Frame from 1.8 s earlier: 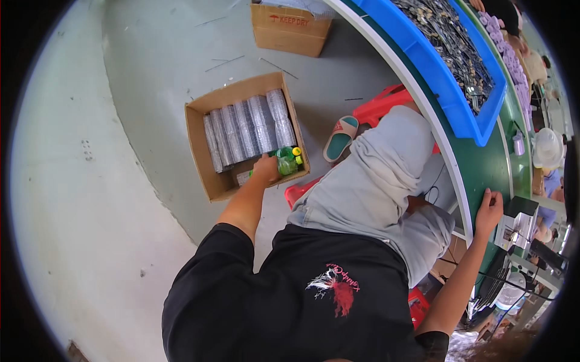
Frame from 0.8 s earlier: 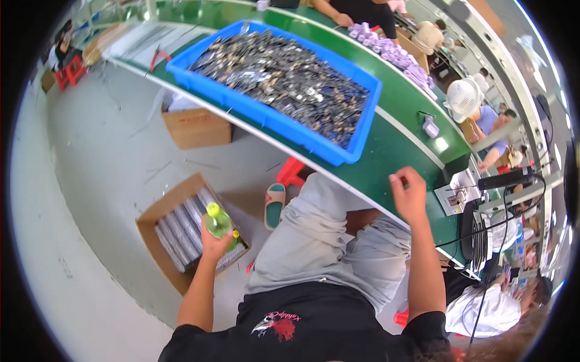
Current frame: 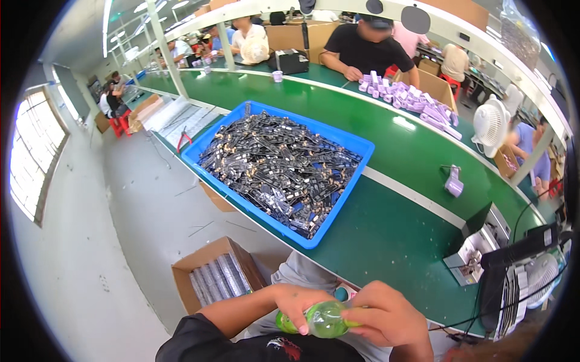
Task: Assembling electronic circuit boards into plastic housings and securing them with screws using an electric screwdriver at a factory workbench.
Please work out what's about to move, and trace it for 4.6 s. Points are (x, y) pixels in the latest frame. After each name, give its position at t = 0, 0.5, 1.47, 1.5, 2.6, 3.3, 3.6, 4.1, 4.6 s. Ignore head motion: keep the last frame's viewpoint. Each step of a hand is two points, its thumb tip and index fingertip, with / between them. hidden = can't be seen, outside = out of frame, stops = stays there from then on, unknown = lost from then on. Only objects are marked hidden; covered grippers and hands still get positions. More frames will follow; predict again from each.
green plastic drink bottle: (314, 320) (336, 314) (335, 274) (337, 272) (343, 300) (307, 314) (326, 317) (320, 321) (300, 318)
yellow-green bottle cap: (353, 317) (386, 305) (373, 276) (373, 276) (371, 275) (359, 314) (374, 301) (368, 307) (347, 316)
left hand: (305, 336)/(344, 321) (326, 333)/(361, 317) (350, 268)/(368, 255) (353, 265)/(371, 255) (350, 291)/(372, 265) (311, 335)/(330, 311) (330, 336)/(346, 313) (319, 335)/(334, 326) (300, 330)/(319, 325)
right hand: (346, 329)/(346, 317) (362, 321)/(371, 304) (368, 277)/(372, 270) (368, 277)/(371, 270) (366, 283)/(370, 268) (365, 311)/(361, 302) (362, 306)/(364, 293) (354, 316)/(341, 296) (337, 322)/(343, 307)

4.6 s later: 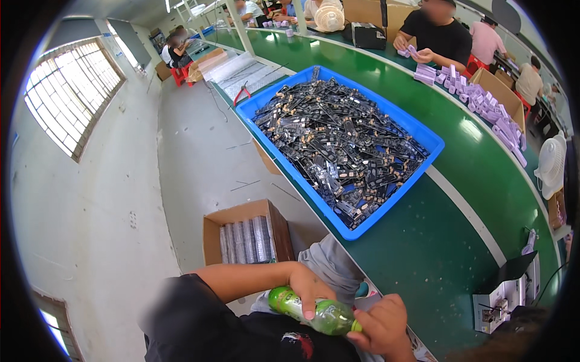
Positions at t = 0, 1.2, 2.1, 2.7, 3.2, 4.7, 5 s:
green plastic drink bottle: (312, 310) (248, 265) (255, 264) (264, 263) hidden hidden hidden
yellow-green bottle cap: (359, 326) (244, 256) hidden hidden hidden hidden hidden
left hand: (306, 323)/(328, 321) (253, 269)/(240, 256) (335, 244)/(338, 224) (321, 280)/(324, 269) (337, 283)/(347, 275) (339, 278)/(345, 272) (341, 274)/(348, 269)
right hand: (346, 329)/(359, 315) (341, 291)/(347, 286) (354, 282)/(359, 280) (337, 287)/(346, 285) (339, 298)/(349, 288) (345, 299)/(345, 287) (348, 295)/(349, 282)

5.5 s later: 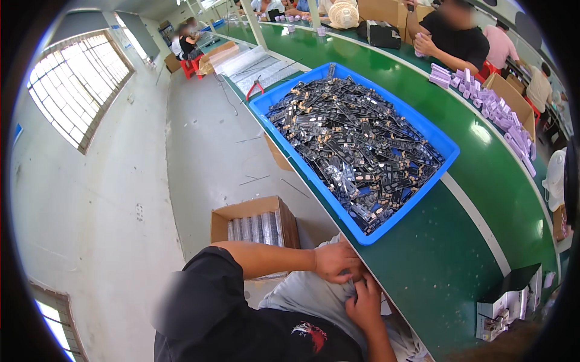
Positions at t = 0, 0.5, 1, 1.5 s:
left hand: (350, 274)/(358, 271) (349, 274)/(364, 252) (351, 274)/(368, 251) (352, 273)/(369, 249)

